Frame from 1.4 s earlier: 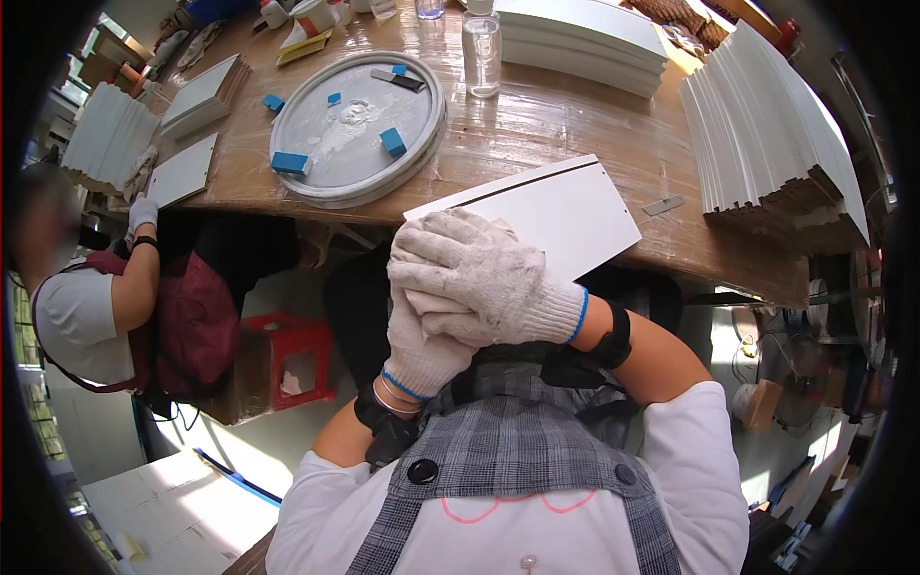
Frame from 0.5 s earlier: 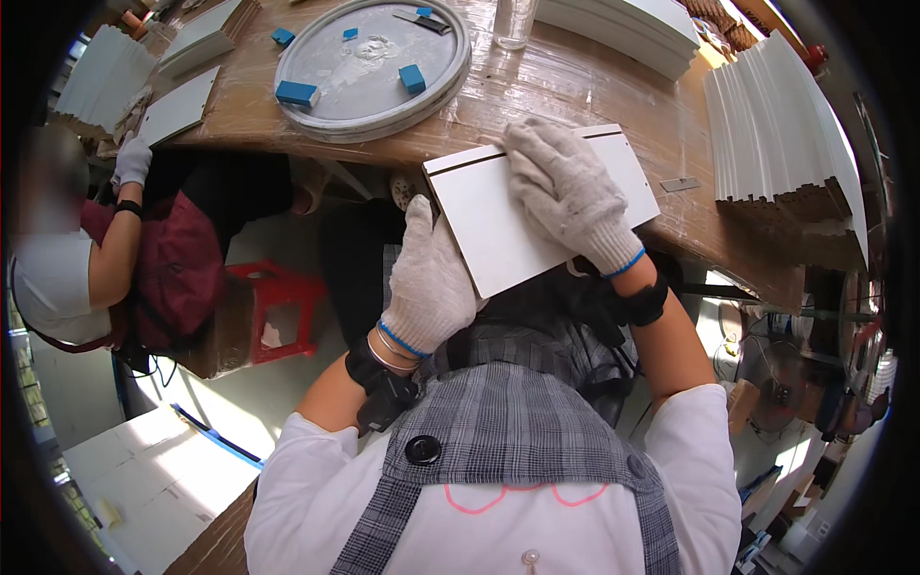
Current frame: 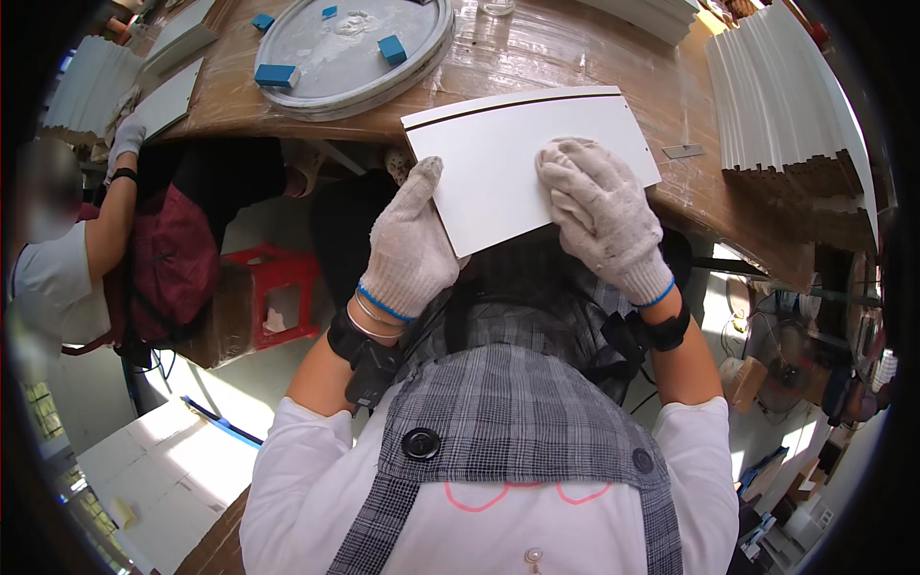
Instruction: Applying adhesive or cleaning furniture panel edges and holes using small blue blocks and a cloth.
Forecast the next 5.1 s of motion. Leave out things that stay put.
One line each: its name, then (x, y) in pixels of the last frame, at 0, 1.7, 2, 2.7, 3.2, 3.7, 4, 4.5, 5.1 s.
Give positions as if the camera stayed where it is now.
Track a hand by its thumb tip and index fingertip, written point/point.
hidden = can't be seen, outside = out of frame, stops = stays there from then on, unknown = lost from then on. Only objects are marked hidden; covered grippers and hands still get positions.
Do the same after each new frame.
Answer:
white grooved panel: (529, 162) (587, 159) (547, 197) (536, 185) (538, 182) (532, 176) (544, 180) (541, 178) (554, 171)
beige cloth: (563, 184) (722, 109) (645, 153) (594, 131) (507, 154) (570, 204) (497, 197) (489, 196) (524, 215)
left hand: (426, 161)/(470, 144) (469, 221)/(499, 187) (471, 250)/(503, 230) (464, 232)/(436, 171) (398, 177)/(475, 170) (398, 167)/(471, 153) (417, 162)/(487, 151) (411, 162)/(480, 150) (429, 191)/(471, 183)
right hand: (566, 202)/(555, 169) (743, 73)/(732, 64) (609, 176)/(617, 68) (584, 126)/(590, 92) (490, 163)/(484, 115) (575, 234)/(554, 191) (482, 226)/(472, 173) (469, 212)/(478, 170) (474, 272)/(477, 231)

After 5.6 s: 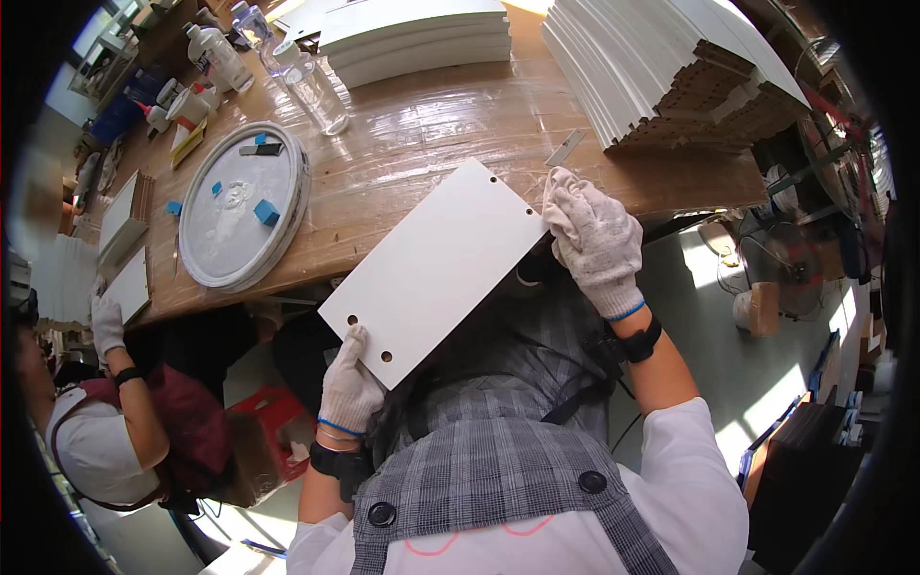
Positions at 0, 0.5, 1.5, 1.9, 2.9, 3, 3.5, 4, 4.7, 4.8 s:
white grooved panel: (434, 266) (429, 274) (434, 265) (438, 249) (424, 263) (419, 261) (387, 266) (399, 253) (403, 268) (398, 273)
beige cloth: (568, 213) (595, 278) (531, 316) (543, 302) (519, 314) (504, 318) (487, 339) (560, 106) (496, 99) (496, 99)
left hand: (357, 328)/(367, 312) (355, 335)/(366, 320) (281, 349)/(336, 323) (335, 356)/(323, 321) (346, 314)/(372, 300) (350, 313)/(370, 294) (347, 345)/(360, 320) (358, 346)/(349, 317) (363, 333)/(373, 312) (360, 336)/(369, 313)
right hand: (559, 230)/(562, 192) (615, 240)/(588, 232) (484, 346)/(470, 322) (495, 330)/(479, 304) (470, 313)/(465, 305) (473, 307)/(467, 295) (463, 333)/(446, 315) (545, 92)/(538, 64) (266, 228)/(290, 195) (276, 225)/(297, 193)

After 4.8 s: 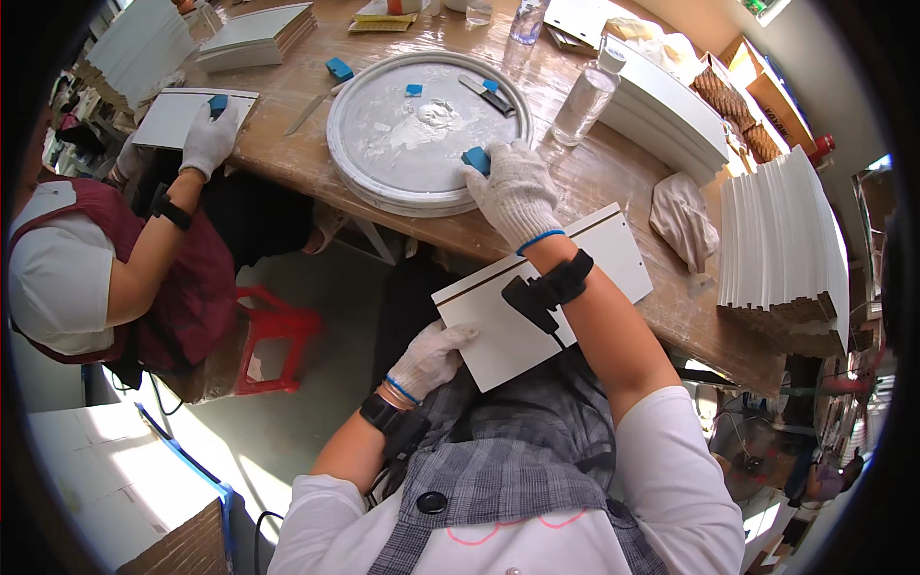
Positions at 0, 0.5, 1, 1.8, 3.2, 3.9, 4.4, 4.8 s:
white grooved panel: (539, 298) (491, 305) (499, 305) (501, 306) (497, 304) (471, 310) stops
small blue block: (476, 160) (591, 254) (622, 214) (599, 196) (647, 271) (614, 339) (609, 336) (624, 332)
left hand: (473, 329)/(481, 311) (411, 337)/(429, 319) (403, 328)/(421, 319) (400, 331)/(417, 323) (395, 327)/(416, 318) (365, 335)/(358, 308) (386, 350)/(373, 319) (379, 342)/(368, 313)
right hand: (466, 175)/(500, 164) (604, 267)/(585, 225) (631, 210)/(626, 198) (596, 196)/(598, 187) (671, 257)/(642, 258) (634, 326)/(618, 324) (623, 328)/(622, 321) (618, 337)/(642, 319)

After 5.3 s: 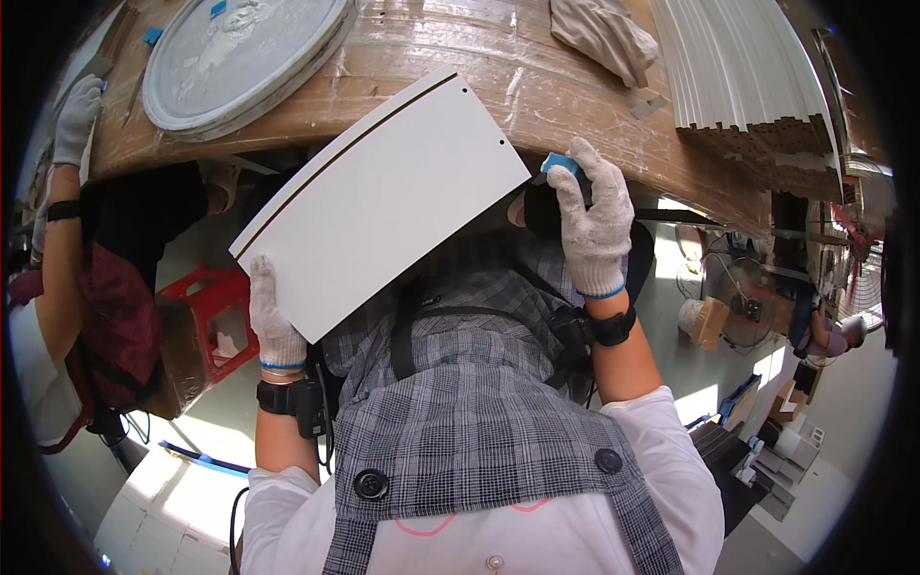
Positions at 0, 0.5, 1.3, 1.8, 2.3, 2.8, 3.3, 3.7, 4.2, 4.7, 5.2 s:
white grooved panel: (379, 201) (381, 201) (382, 200) (389, 231) (471, 233) (485, 252) (493, 258) (486, 237) (491, 254) (488, 243) (493, 254)
small blue block: (561, 165) (542, 174) (568, 168) (585, 235) (601, 285) (608, 365) (597, 392) (595, 386) (593, 382) (572, 387) (589, 387)
left hand: (256, 276)/(264, 248) (293, 283)/(268, 255) (295, 264)/(283, 237) (301, 266)/(328, 236) (412, 282)/(425, 234) (449, 302)/(456, 253) (485, 320)/(476, 268) (468, 316)/(473, 265) (482, 335)/(463, 291) (479, 331)/(458, 268) (495, 335)/(490, 270)
right hand: (551, 177)/(577, 148) (557, 186)/(545, 149) (576, 179)/(573, 145) (611, 237)/(593, 190) (651, 287)/(599, 248) (589, 385)/(640, 323) (566, 406)/(622, 363) (566, 412)/(616, 350) (567, 400)/(614, 350) (551, 395)/(578, 395) (554, 387)/(592, 405)

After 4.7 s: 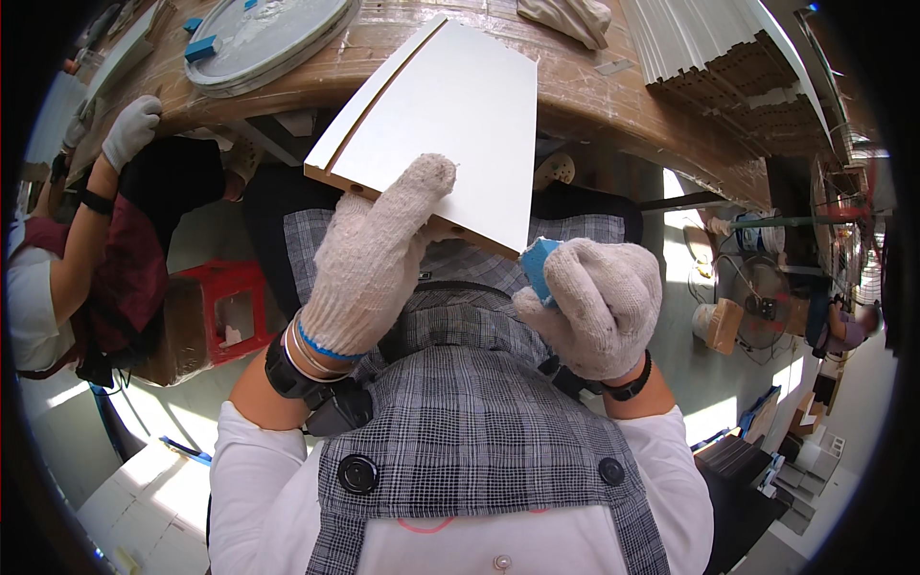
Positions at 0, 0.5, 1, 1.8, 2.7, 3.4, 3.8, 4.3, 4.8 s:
white grooved panel: (443, 126) (445, 129) (441, 130) (418, 126) (424, 130) (422, 130) (422, 129) (434, 128) (443, 137)
small blue block: (540, 267) (561, 271) (580, 257) (466, 63) (296, 130) (304, 124) (312, 129) (284, 114) hidden
left hand: (440, 211)/(421, 154) (455, 212)/(445, 146) (438, 184)/(438, 159) (423, 172)/(433, 173) (444, 169)/(444, 166) (441, 163)/(439, 163) (440, 165)/(441, 160) (447, 175)/(430, 159) (460, 180)/(442, 159)
right hand: (524, 294)/(540, 258) (530, 292)/(559, 269) (549, 277)/(592, 237) (508, 15)/(442, 24) (371, 140)/(274, 105) (378, 148)/(288, 106) (387, 155)/(294, 111) (377, 157)/(284, 139) (369, 121)/(269, 104)

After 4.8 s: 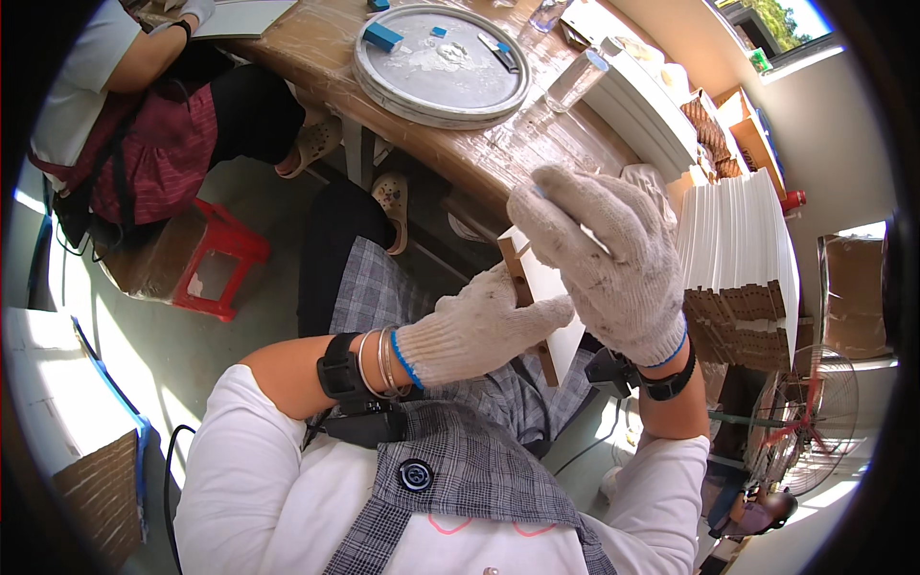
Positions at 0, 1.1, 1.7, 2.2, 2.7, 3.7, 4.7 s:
white grooved panel: (553, 280) (499, 238) (665, 199) (797, 331) (793, 308) (793, 299) (792, 283)
white grooved panel: (658, 98) (658, 98) (658, 98) (658, 98) (658, 98) (658, 98) (639, 97)
left hand: (559, 320)/(535, 289) (431, 237)/(438, 234) (607, 241)/(617, 232) (671, 339)/(699, 297) (554, 208)/(579, 167) (541, 207)/(560, 169) (572, 5)/(569, 35)
right hand: (554, 263)/(522, 211) (428, 128)/(458, 83) (587, 306)/(625, 270) (778, 396)/(781, 377) (787, 354)/(779, 345) (782, 319)/(785, 350) (670, 153)/(668, 159)

